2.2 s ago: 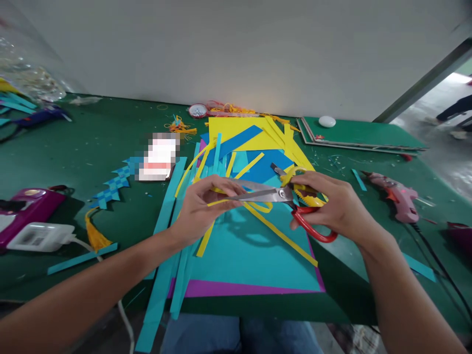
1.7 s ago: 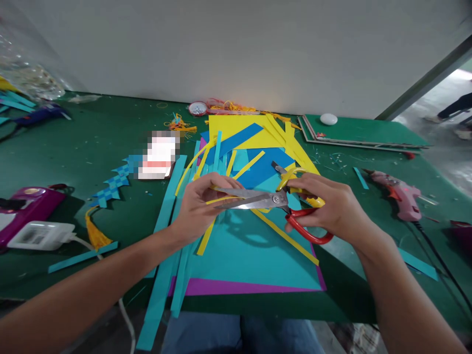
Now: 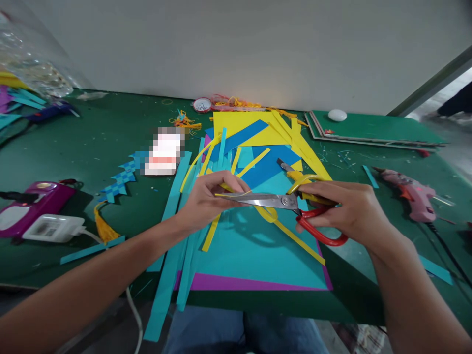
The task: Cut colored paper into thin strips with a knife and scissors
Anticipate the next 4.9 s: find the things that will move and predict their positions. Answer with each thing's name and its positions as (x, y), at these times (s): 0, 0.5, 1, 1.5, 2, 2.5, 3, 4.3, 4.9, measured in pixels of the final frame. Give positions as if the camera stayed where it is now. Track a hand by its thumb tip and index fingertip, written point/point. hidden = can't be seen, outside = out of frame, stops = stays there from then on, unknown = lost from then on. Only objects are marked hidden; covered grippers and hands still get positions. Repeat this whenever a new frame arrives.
red and yellow handled scissors: (291, 202) (298, 194) (289, 198) (298, 184) (314, 173) (321, 177) stops
yellow paper strip: (258, 207) (253, 199) (257, 202) (254, 199) (256, 211) (255, 211) (254, 214) (261, 205) (261, 206)
left hand: (246, 205)/(240, 199) (245, 194)/(242, 185) (247, 198)/(240, 196) (249, 193)/(243, 193) (256, 199)/(251, 202) (260, 198)/(261, 190) (260, 201)/(268, 174) (257, 194)/(262, 199) (259, 199)/(263, 203)
right hand: (297, 215)/(296, 198) (304, 209)/(303, 191) (290, 212)/(291, 193) (298, 200)/(303, 183) (318, 175)/(325, 171) (257, 220)/(267, 233) (253, 219)/(256, 223) (256, 211)/(264, 222) (257, 210)/(264, 224)

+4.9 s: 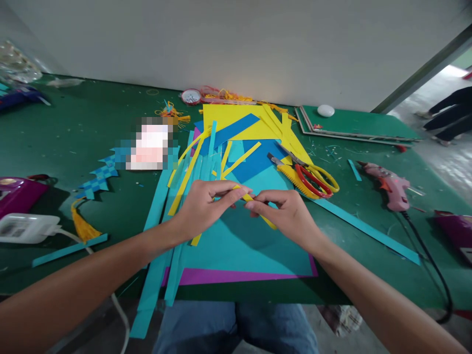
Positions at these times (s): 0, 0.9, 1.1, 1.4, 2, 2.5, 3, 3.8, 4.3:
yellow paper strip: (250, 200) (242, 181) (242, 179) (242, 179) (239, 176) (238, 173) (238, 173) (241, 174) (240, 178)
left hand: (247, 192)/(252, 197) (224, 162)/(230, 167) (223, 160)/(229, 165) (221, 159)/(229, 164) (214, 152)/(220, 158) (212, 150)/(219, 157) (212, 151)/(219, 157) (214, 152)/(220, 159) (216, 153)/(219, 160)
right hand: (246, 204)/(252, 218) (253, 193)/(258, 209) (254, 192)/(259, 205) (255, 192)/(258, 203) (258, 190)/(258, 198) (262, 186)/(259, 195) (261, 184)/(263, 197) (263, 185)/(269, 198) (261, 193)/(268, 204)

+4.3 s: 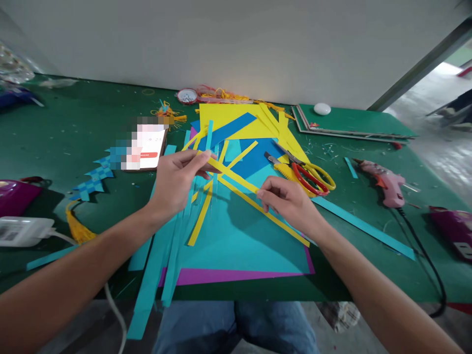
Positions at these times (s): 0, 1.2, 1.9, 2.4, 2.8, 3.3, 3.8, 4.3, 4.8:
yellow paper strip: (264, 211) (264, 211) (264, 211) (262, 215) (290, 194) (243, 183) (243, 180) (240, 209) (241, 212)
left hand: (211, 152)/(215, 160) (207, 149)/(216, 154) (217, 181)/(214, 181) (214, 178)/(216, 179) (213, 174)/(213, 173) (221, 159)/(226, 169) (195, 132)/(197, 149) (254, 208)/(246, 215) (254, 209)/(247, 215)
right hand: (258, 192)/(265, 203) (267, 185)/(273, 193) (262, 191)/(270, 201) (259, 215)/(270, 218) (290, 195)/(295, 202) (262, 199)/(266, 203) (279, 185)/(278, 186) (263, 188)/(248, 180) (249, 188)/(260, 204)

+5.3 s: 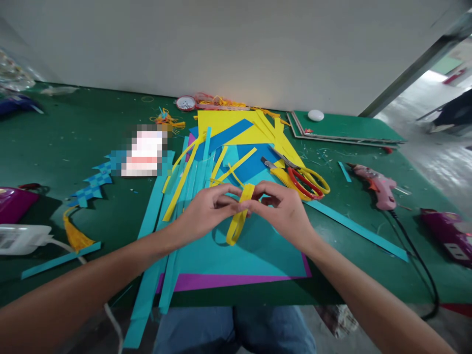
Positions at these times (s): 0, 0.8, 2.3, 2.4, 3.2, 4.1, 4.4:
red and yellow handled scissors: (297, 171) (297, 171) (311, 150) (307, 151) (275, 193) (273, 197) (271, 199)
yellow paper strip: (240, 215) (244, 201) (252, 204) (252, 202) (245, 206) (244, 209) (242, 210)
left hand: (247, 207)/(241, 201) (241, 205)/(236, 204) (238, 204)/(233, 202) (237, 203)/(232, 202) (229, 198)/(226, 195) (231, 201)/(223, 202) (231, 204)/(225, 202)
right hand: (243, 202)/(252, 206) (261, 198)/(250, 202) (306, 168)/(323, 150) (299, 172)/(318, 150) (277, 204)/(281, 181) (279, 207)/(281, 190) (277, 209)/(281, 192)

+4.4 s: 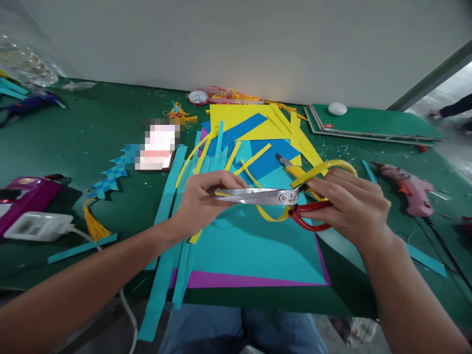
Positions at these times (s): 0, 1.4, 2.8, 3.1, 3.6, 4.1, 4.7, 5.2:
red and yellow handled scissors: (291, 198) (297, 192) (297, 191) (297, 189) (297, 189) (291, 193) (299, 179) (312, 169)
yellow paper strip: (262, 208) (264, 205) (258, 196) (260, 201) (259, 203) (258, 208) (259, 203) (261, 214)
left hand: (248, 202)/(242, 200) (242, 194)/(247, 186) (243, 191)/(244, 183) (242, 189)/(237, 184) (242, 187)/(237, 185) (244, 195)/(248, 189) (249, 191)/(244, 189) (256, 203)/(250, 203)
right hand: (296, 209)/(303, 191) (296, 201)/(308, 184) (297, 204)/(312, 185) (296, 199)/(311, 182) (302, 193)/(313, 185) (291, 203)/(299, 186) (294, 191)/(310, 176) (312, 173)/(321, 165)

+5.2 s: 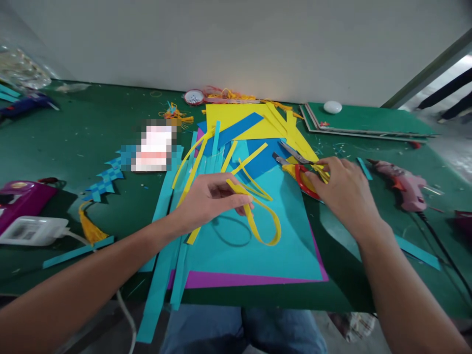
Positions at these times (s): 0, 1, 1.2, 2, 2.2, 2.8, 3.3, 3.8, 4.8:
yellow paper strip: (257, 213) (258, 222) (260, 233) (262, 231) (261, 231) (261, 233) (263, 230) (264, 224) (273, 211)
left hand: (252, 202)/(246, 203) (267, 221)/(250, 217) (262, 227)/(251, 225) (264, 222)/(264, 230) (264, 222)/(264, 231) (264, 223)/(261, 234) (267, 226)/(260, 234) (273, 237)/(256, 239) (272, 246)/(261, 246)
right hand: (308, 171)/(317, 163) (262, 208)/(264, 223) (254, 208)/(255, 210) (254, 201)/(260, 206) (254, 200)/(260, 206) (255, 203)/(260, 208) (258, 197)/(267, 205) (267, 185)/(278, 195) (280, 174)/(291, 185)

